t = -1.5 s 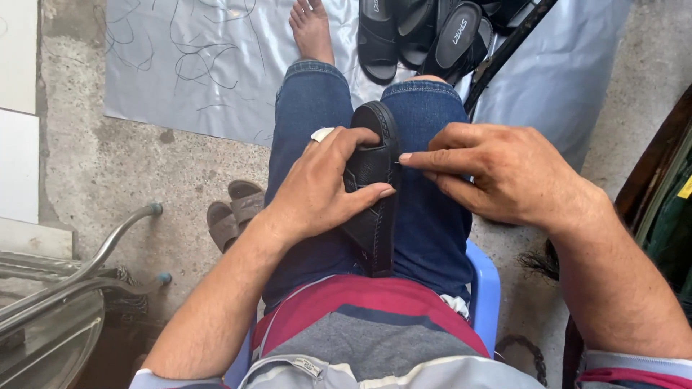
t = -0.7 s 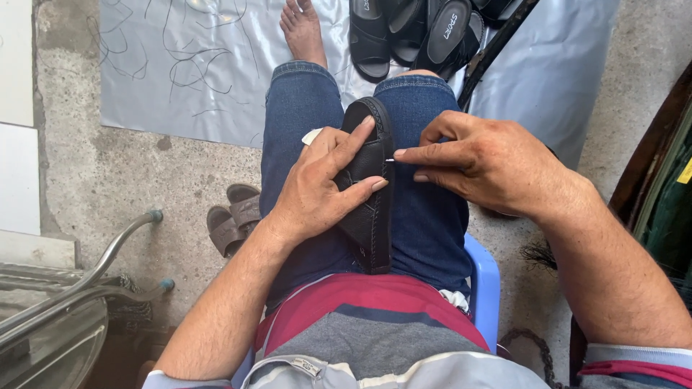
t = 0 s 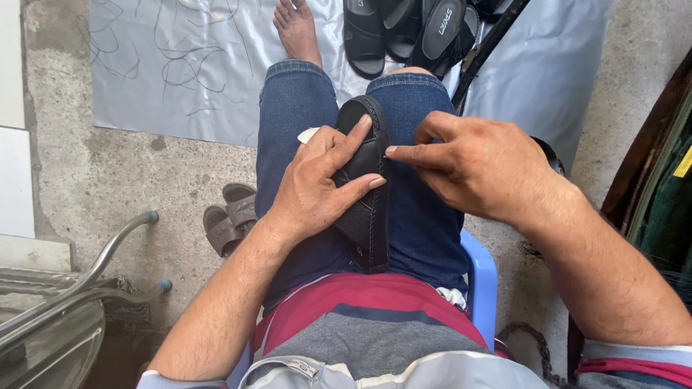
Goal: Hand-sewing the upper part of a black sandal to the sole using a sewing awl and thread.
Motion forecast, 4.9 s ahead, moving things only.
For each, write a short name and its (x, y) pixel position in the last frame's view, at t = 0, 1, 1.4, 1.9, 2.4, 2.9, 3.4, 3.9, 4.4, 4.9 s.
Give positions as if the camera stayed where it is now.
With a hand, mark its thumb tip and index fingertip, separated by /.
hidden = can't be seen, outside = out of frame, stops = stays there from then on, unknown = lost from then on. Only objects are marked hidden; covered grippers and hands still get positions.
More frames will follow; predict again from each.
black sandal: (367, 168) (369, 170) (365, 166) (404, 198) (400, 190) (360, 178) (367, 183) (366, 185) (364, 181) (366, 177)
left hand: (379, 180)/(370, 122) (390, 181)/(375, 120) (366, 182)/(354, 139) (405, 222)/(416, 216) (397, 219)/(412, 204) (326, 150)/(336, 143) (333, 148)/(341, 132) (369, 160)/(362, 146) (385, 168)/(356, 174) (389, 152)/(352, 172)
right hand: (417, 163)/(389, 150) (400, 155)/(386, 149) (404, 162)/(398, 152) (452, 205)/(451, 200) (450, 203)/(449, 195) (409, 167)/(405, 153) (392, 223)/(408, 206) (377, 211)/(377, 191) (369, 228)/(362, 202) (378, 233)/(362, 200)

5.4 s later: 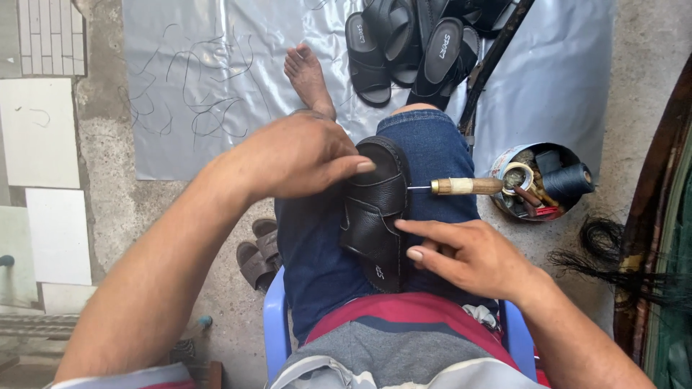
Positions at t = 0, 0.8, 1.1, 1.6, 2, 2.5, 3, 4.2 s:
black sandal: (375, 212) (373, 218) (373, 218) (370, 223) (370, 221) (366, 223) (371, 229) (371, 221)
wooden-handled sewing awl: (462, 186) (452, 193) hidden hidden hidden hidden hidden (428, 203)
left hand: (369, 164)/(353, 170) (340, 175)/(347, 161) (336, 167)/(342, 167) (329, 186)/(362, 126) (296, 161)/(305, 160) (307, 198)/(317, 159) (379, 217)/(362, 174) (370, 176)/(380, 165)
right hand: (413, 254)/(398, 227) (437, 210)/(414, 192) (436, 213)/(404, 191) (434, 214)/(406, 192) (436, 213)/(407, 193) (421, 208)/(400, 193) (416, 207)/(400, 193) (405, 201)/(402, 186)

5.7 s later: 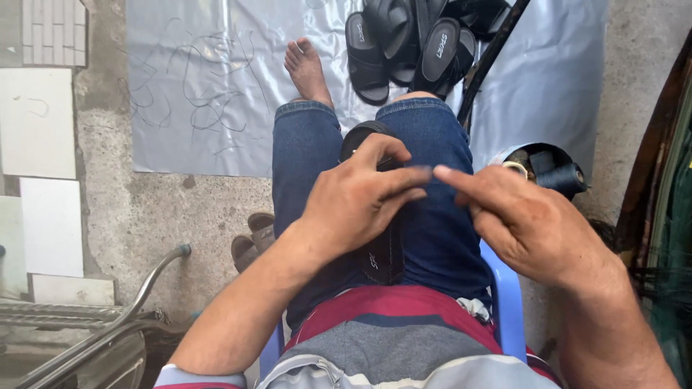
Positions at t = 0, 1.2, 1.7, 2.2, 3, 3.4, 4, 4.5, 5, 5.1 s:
black sandal: (382, 236) (376, 208) (376, 208) (371, 202) (366, 203) (368, 214) (372, 210) (373, 213) stops
wooden-handled sewing awl: (460, 189) hidden (443, 175) (450, 184) (440, 186) (436, 188) hidden hidden hidden hidden
black sewing thread: hidden (408, 185) (329, 172) (354, 177) hidden hidden hidden hidden hidden hidden
left hand: (420, 196)/(427, 164) (347, 202)/(354, 167) (173, 122)/(182, 133) (347, 176)/(355, 146) (218, 132)/(196, 129) (374, 200)/(375, 170) (380, 192)/(375, 171) (384, 192)/(378, 169) (385, 188)/(380, 168) (387, 188)/(380, 164)
right hand: (478, 209)/(444, 163) (440, 179)/(441, 157) (415, 175)/(408, 170) (412, 177)/(401, 172) (467, 177)/(441, 140) (428, 192)/(397, 177) (418, 191)/(396, 176) (409, 189)/(397, 179) (399, 182)/(409, 187) (396, 184)/(410, 187)

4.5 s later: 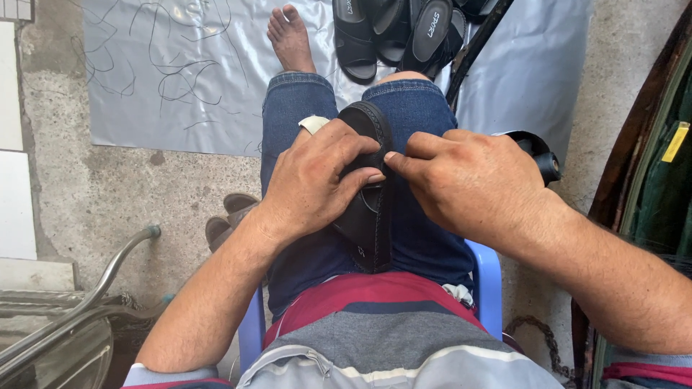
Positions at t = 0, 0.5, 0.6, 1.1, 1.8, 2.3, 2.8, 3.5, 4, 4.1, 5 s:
black sandal: (368, 194) (371, 194) (372, 194) (363, 186) (369, 192) (376, 193) (368, 188) (368, 193) (380, 202) stops
wooden-handled sewing awl: hidden hidden hidden hidden hidden (406, 165) (413, 170) (493, 150) (466, 191) (451, 166) (439, 155)
black sewing thread: hidden hidden hidden (341, 166) (378, 144) (375, 150) (371, 143) (422, 146) (408, 165) (407, 161) (603, 41)
left hand: (379, 173)/(374, 148) (381, 168)/(376, 146) (383, 169)/(377, 143) (327, 163)/(332, 157) (376, 156)/(379, 146) (374, 157)/(355, 160) (362, 143)/(354, 126) (347, 158)/(395, 128) (397, 162)/(400, 155) (393, 155)/(396, 152) (381, 185)/(384, 175)
right hand: (407, 171)/(393, 159) (395, 162)/(406, 168) (393, 165)/(407, 168) (397, 177)/(394, 156) (396, 179)/(394, 163) (394, 164)/(396, 153) (394, 168)/(396, 152) (476, 175)/(452, 130) (436, 204)/(436, 120) (414, 177)/(410, 124) outside/(691, 10)

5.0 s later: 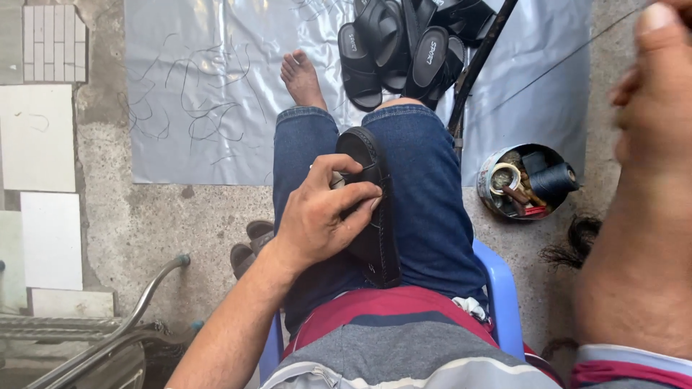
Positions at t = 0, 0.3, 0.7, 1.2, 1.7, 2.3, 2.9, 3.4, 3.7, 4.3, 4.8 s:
black sandal: (374, 219) (364, 207) (363, 199) (361, 199) (356, 202) (358, 194) (362, 213) (368, 215) (369, 212) (360, 191) (389, 198)
wooden-handled sewing awl: (427, 172) (424, 170) (419, 159) (428, 170) (437, 182) (422, 179) hidden hidden hidden hidden hidden
black sewing thread: (562, 59) (465, 90) (314, 137) (347, 172) (320, 174) hidden hidden hidden hidden hidden hidden
left hand: (375, 202)/(376, 193) (345, 184)/(350, 157) (232, 104)/(254, 124) (342, 166)/(350, 147) (286, 155)/(301, 152) (368, 205)/(355, 168) (366, 199)/(355, 156) (376, 196)/(366, 150) (379, 193)/(365, 149) (373, 197)/(356, 148) (392, 219)/(401, 213)
right hand: (650, 24)/(635, 27) (413, 177)/(404, 160) (382, 159)/(378, 156) (391, 164)/(385, 163) (402, 181)/(397, 175) (426, 190)/(393, 174) (410, 176)/(376, 169) (407, 182)/(385, 167) (405, 177)/(383, 167) (390, 179)/(377, 165) (439, 201)/(431, 200)

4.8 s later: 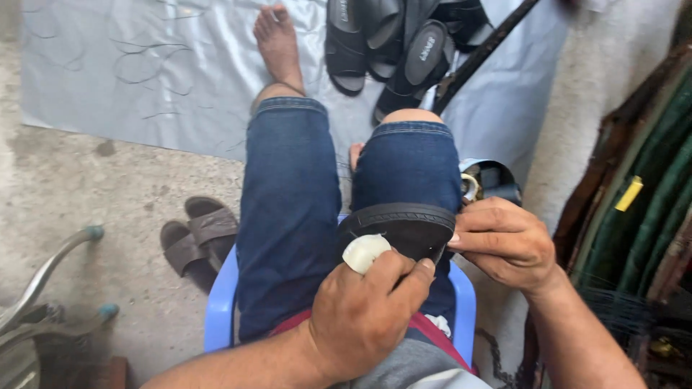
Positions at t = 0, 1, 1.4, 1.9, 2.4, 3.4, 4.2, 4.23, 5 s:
black sandal: (402, 232) (382, 233) (387, 231) (384, 229) (392, 233) (400, 267) (399, 257) (399, 258) (389, 245)
wooden-handled sewing awl: hidden (454, 207) (436, 209) (438, 214) (439, 216) hidden (505, 227) (503, 226) (457, 213)
black sewing thread: hidden (403, 215) (402, 208) (393, 212) (401, 200) hidden (434, 247) (430, 250) (356, 224)
left hand: (421, 272)/(430, 264) (391, 226)/(394, 220) (394, 222)/(399, 211) (375, 222)/(374, 222) (385, 197)/(386, 179) (438, 238)/(452, 197) (399, 242)/(407, 239) (398, 243)/(406, 239) (276, 274)/(292, 294)
right hand: (460, 247)/(450, 244) (433, 228)/(422, 208) (424, 222)/(427, 207) (431, 226)/(429, 207) (429, 227)/(428, 209) (500, 251)/(473, 207) (491, 226)/(487, 226) (538, 208)/(538, 216) (431, 201)/(427, 199)

